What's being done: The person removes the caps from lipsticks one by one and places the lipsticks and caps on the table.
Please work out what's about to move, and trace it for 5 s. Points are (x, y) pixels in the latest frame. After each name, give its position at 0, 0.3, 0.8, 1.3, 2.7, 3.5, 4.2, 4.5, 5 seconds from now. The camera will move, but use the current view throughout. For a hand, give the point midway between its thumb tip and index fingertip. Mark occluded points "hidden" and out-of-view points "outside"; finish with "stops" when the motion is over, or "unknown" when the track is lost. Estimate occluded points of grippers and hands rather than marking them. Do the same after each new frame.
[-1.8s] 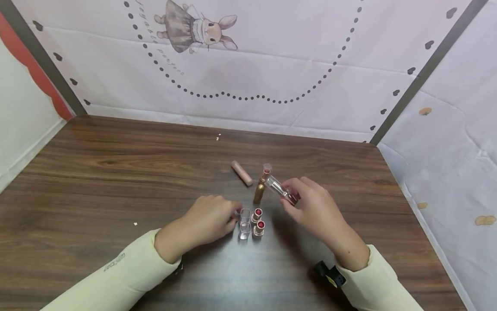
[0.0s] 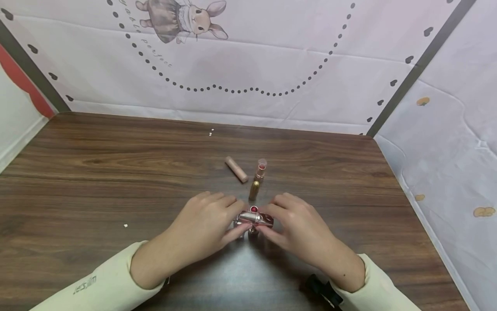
red lipstick in silver tube: (260, 219) (260, 220) (259, 220) (259, 220) (259, 220) (263, 218) (266, 215) (265, 220) (262, 230)
clear square lipstick cap: (245, 218) (245, 218) (245, 218) (245, 219) (243, 220) (241, 217) (237, 216) (237, 215) (238, 228)
left hand: (238, 218) (239, 218) (239, 219) (239, 220) (239, 220) (234, 220) (229, 217) (229, 214) (231, 228)
right hand: (247, 221) (247, 223) (247, 223) (248, 223) (246, 223) (251, 221) (256, 218) (256, 223) (253, 235)

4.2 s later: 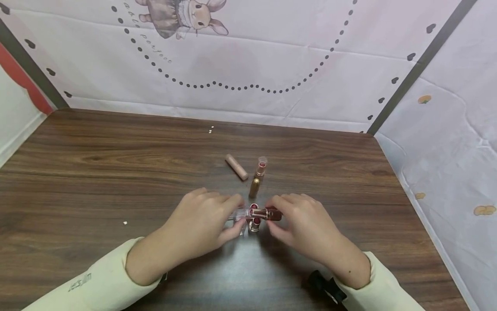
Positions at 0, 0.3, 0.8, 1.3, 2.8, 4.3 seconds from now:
red lipstick in silver tube: (266, 213) (266, 218) (262, 228) (262, 238) (257, 245) (257, 247)
clear square lipstick cap: (238, 214) (237, 213) (238, 226) (241, 231) (242, 246) (241, 247)
left hand: (229, 215) (229, 212) (231, 226) (232, 231) (232, 246) (241, 247)
right hand: (257, 216) (256, 221) (253, 233) (253, 240) (248, 248) (261, 196)

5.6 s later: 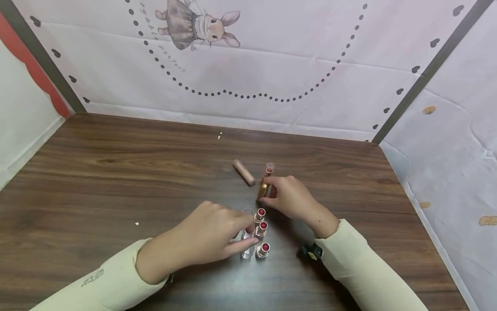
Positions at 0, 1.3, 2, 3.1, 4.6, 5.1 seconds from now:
gold lipstick tube: (262, 197) (264, 212) (263, 216) (265, 214) stops
gold bullet-shaped lipstick cap: (264, 187) (262, 206) (254, 210) stops
left hand: (242, 237) (247, 207) (250, 212) (246, 211) (243, 212) (249, 214)
right hand: (252, 197) (254, 212) (249, 216) stops

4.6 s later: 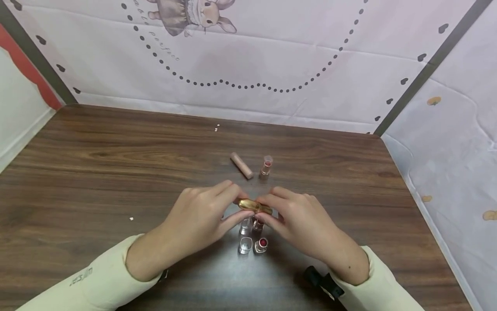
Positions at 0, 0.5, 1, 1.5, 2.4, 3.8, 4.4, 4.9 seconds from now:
gold lipstick tube: (265, 209) (265, 212) (265, 213) (265, 212) (264, 194) stops
gold bullet-shaped lipstick cap: (247, 205) (247, 208) (248, 211) (245, 209) (240, 197) (235, 196) (240, 193) (245, 195)
left hand: (239, 208) (245, 210) (246, 211) (242, 209) (233, 195) (228, 195) (233, 194) (239, 195)
right hand: (245, 211) (244, 213) (246, 213) (247, 211) (253, 198) (252, 201) stops

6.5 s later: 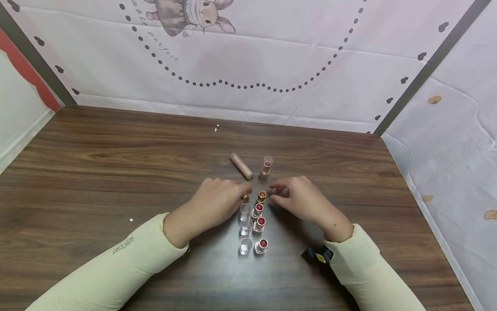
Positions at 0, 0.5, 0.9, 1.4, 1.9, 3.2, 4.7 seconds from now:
red lipstick in rose-gold tube: (266, 170) (266, 170) (265, 170) (266, 171) (265, 171) (265, 188) (266, 185)
clear pinkish lipstick cap: (268, 162) (268, 162) (268, 162) (268, 162) (267, 163) (262, 183) (259, 180)
left hand: (237, 196) (237, 199) (236, 199) (234, 199) (234, 197) (248, 182) (250, 181)
right hand: (260, 192) (270, 167) (257, 169) (253, 175) (254, 177) (255, 192) (254, 187)

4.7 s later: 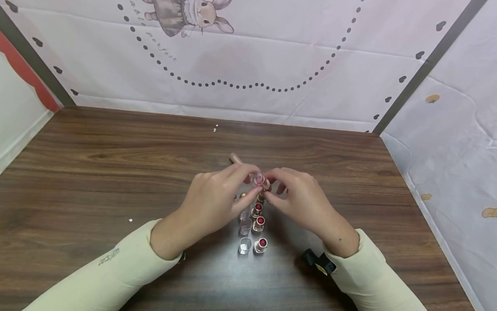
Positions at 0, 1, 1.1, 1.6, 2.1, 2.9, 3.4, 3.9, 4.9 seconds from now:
clear pinkish lipstick cap: (258, 180) (255, 182) (255, 182) (254, 181) (251, 177) (248, 171) (246, 169) (244, 174) (234, 185)
left hand: (249, 180) (252, 182) (252, 183) (252, 182) (250, 177) (244, 171) (241, 166) (236, 175) (225, 189)

